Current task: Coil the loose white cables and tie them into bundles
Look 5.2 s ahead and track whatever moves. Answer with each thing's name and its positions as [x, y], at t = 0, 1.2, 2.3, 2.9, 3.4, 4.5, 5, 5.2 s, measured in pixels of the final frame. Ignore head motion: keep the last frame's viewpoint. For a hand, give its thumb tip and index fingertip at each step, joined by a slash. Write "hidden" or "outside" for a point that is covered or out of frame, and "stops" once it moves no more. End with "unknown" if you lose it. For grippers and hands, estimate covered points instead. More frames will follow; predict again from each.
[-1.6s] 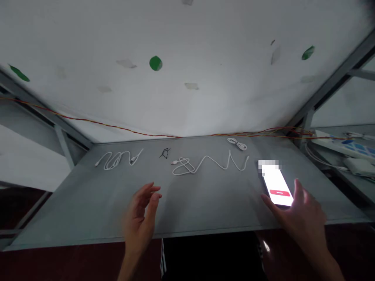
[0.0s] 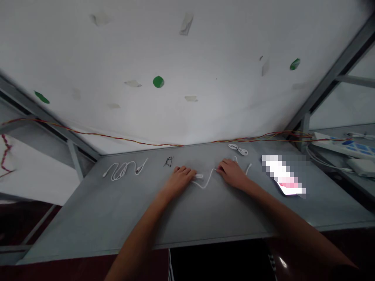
white cable: [205, 183] [197, 178] [198, 168] [190, 176] [191, 170] [151, 159] [192, 163] [194, 163]
black twist tie: [168, 162] [168, 162] [168, 162] [168, 162] [168, 162] [176, 156] [203, 158] [210, 159]
left hand: [194, 179]/[195, 177] [190, 160]/[190, 170] [200, 170]/[198, 164] [189, 159]/[187, 173] [199, 166]/[196, 172] [162, 151]/[161, 157] [201, 164]/[200, 169] [203, 162]/[200, 157]
right hand: [217, 170]/[219, 171] [206, 181]/[204, 177] [208, 174]/[204, 172] [211, 176]/[206, 161] [206, 180]/[206, 181] [178, 156]/[178, 158] [210, 162]/[206, 160] [216, 161]/[214, 161]

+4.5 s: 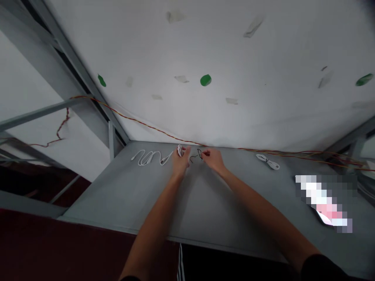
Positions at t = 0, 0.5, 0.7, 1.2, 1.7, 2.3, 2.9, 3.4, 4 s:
white cable: [180, 151] [219, 164] [220, 165] [227, 171] [228, 171] [232, 174] [233, 171] [229, 172] [234, 176]
black twist tie: [200, 154] [231, 161] [238, 163] [229, 177] [230, 179] [233, 175] [238, 172] [239, 170] [239, 175]
left hand: [190, 146]/[186, 151] [226, 166]/[224, 171] [229, 165]/[225, 160] [238, 180]/[234, 166] [240, 174]/[233, 175] [235, 194]/[234, 184] [240, 176]/[236, 171] [236, 172]/[232, 170] [242, 180]/[235, 173]
right hand: [201, 154]/[200, 156] [236, 167]/[230, 163] [241, 167]/[238, 166] [231, 177]/[226, 181] [237, 176]/[229, 173] [233, 186]/[223, 181] [240, 178]/[235, 177] [240, 176]/[237, 170] [244, 179]/[236, 178]

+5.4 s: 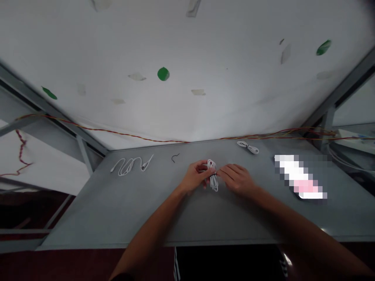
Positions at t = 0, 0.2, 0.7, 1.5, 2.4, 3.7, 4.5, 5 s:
white cable: [213, 175] [212, 169] [215, 169] [211, 176] [242, 150] [244, 154] stops
white cable: [131, 165] [131, 165] [131, 165] [131, 165] [126, 164] [216, 178] [215, 176] [212, 165]
black twist tie: [214, 173] [216, 170] [215, 168] [211, 173] hidden hidden hidden [244, 153]
left hand: [216, 169]/[215, 166] [216, 173]/[211, 168] [221, 178]/[218, 166] [209, 179]/[211, 178] [151, 160]/[136, 158] [191, 171]/[201, 161] [196, 163]/[196, 165] [210, 170]/[210, 168]
right hand: [221, 175]/[217, 176] [223, 171]/[219, 173] [223, 169]/[219, 173] [214, 175]/[214, 176] [244, 152]/[246, 148] [231, 160]/[233, 161] [237, 171]/[232, 167] [222, 166]/[221, 164]

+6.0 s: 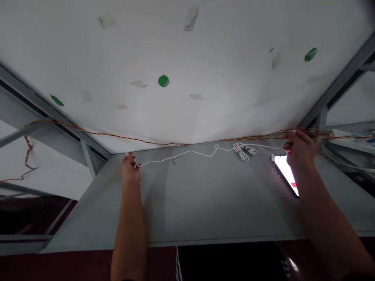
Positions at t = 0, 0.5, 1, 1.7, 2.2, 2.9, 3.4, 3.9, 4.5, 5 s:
white cable: [210, 154] [205, 168] [206, 170] [200, 167] [203, 167] [207, 172] [204, 164] [211, 165] [212, 167] [212, 177]
left hand: [131, 153]/[133, 154] [119, 162]/[120, 162] [159, 169]/[155, 170] [186, 166]/[183, 169] [186, 161]/[186, 155] [189, 168]/[185, 174] [178, 152]/[181, 160] [197, 162]/[197, 160] [213, 185]/[212, 172] [212, 189]/[206, 175]
right hand: [287, 132]/[293, 132] [305, 134]/[311, 133] [251, 160]/[249, 160] [220, 171]/[218, 171] [221, 170]/[218, 171] [248, 141]/[250, 143] [264, 135]/[270, 140] [259, 136]/[265, 140] [253, 138]/[259, 142] [238, 147]/[243, 148]

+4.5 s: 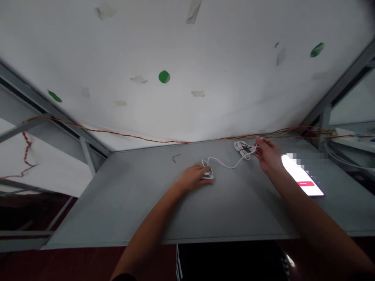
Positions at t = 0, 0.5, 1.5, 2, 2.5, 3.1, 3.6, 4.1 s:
white cable: [212, 165] [212, 175] [212, 172] [218, 177] [225, 176] [172, 154] [191, 157] [207, 167]
black twist tie: [175, 157] [175, 157] [175, 157] [175, 157] [175, 157] [175, 157] [197, 161] [215, 169]
left hand: [213, 183]/[212, 170] [212, 187]/[206, 174] [222, 182]/[219, 176] [225, 187]/[227, 176] [226, 178]/[226, 174] [174, 155]/[172, 156] [194, 161]/[193, 164] [216, 173]/[212, 176]
right hand: [254, 136]/[260, 140] [239, 145]/[244, 146] [215, 173]/[214, 175] [219, 183]/[211, 173] [221, 169]/[223, 176] [224, 164]/[221, 161] [215, 171]/[213, 168] [216, 168]/[215, 170]

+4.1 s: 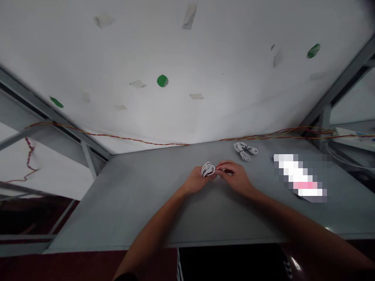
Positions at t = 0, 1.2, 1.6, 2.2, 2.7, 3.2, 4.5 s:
white cable: [207, 169] hidden [219, 187] [220, 186] [210, 172] [211, 173] [213, 173]
black twist tie: [214, 171] [218, 177] [217, 181] [218, 182] [207, 169] [210, 172] [212, 174]
right hand: [216, 170]/[215, 172] [216, 178]/[218, 179] [214, 180]/[218, 183] [215, 175]/[217, 180] [213, 183]/[212, 185] [217, 177]/[211, 175] [218, 173]/[214, 166]

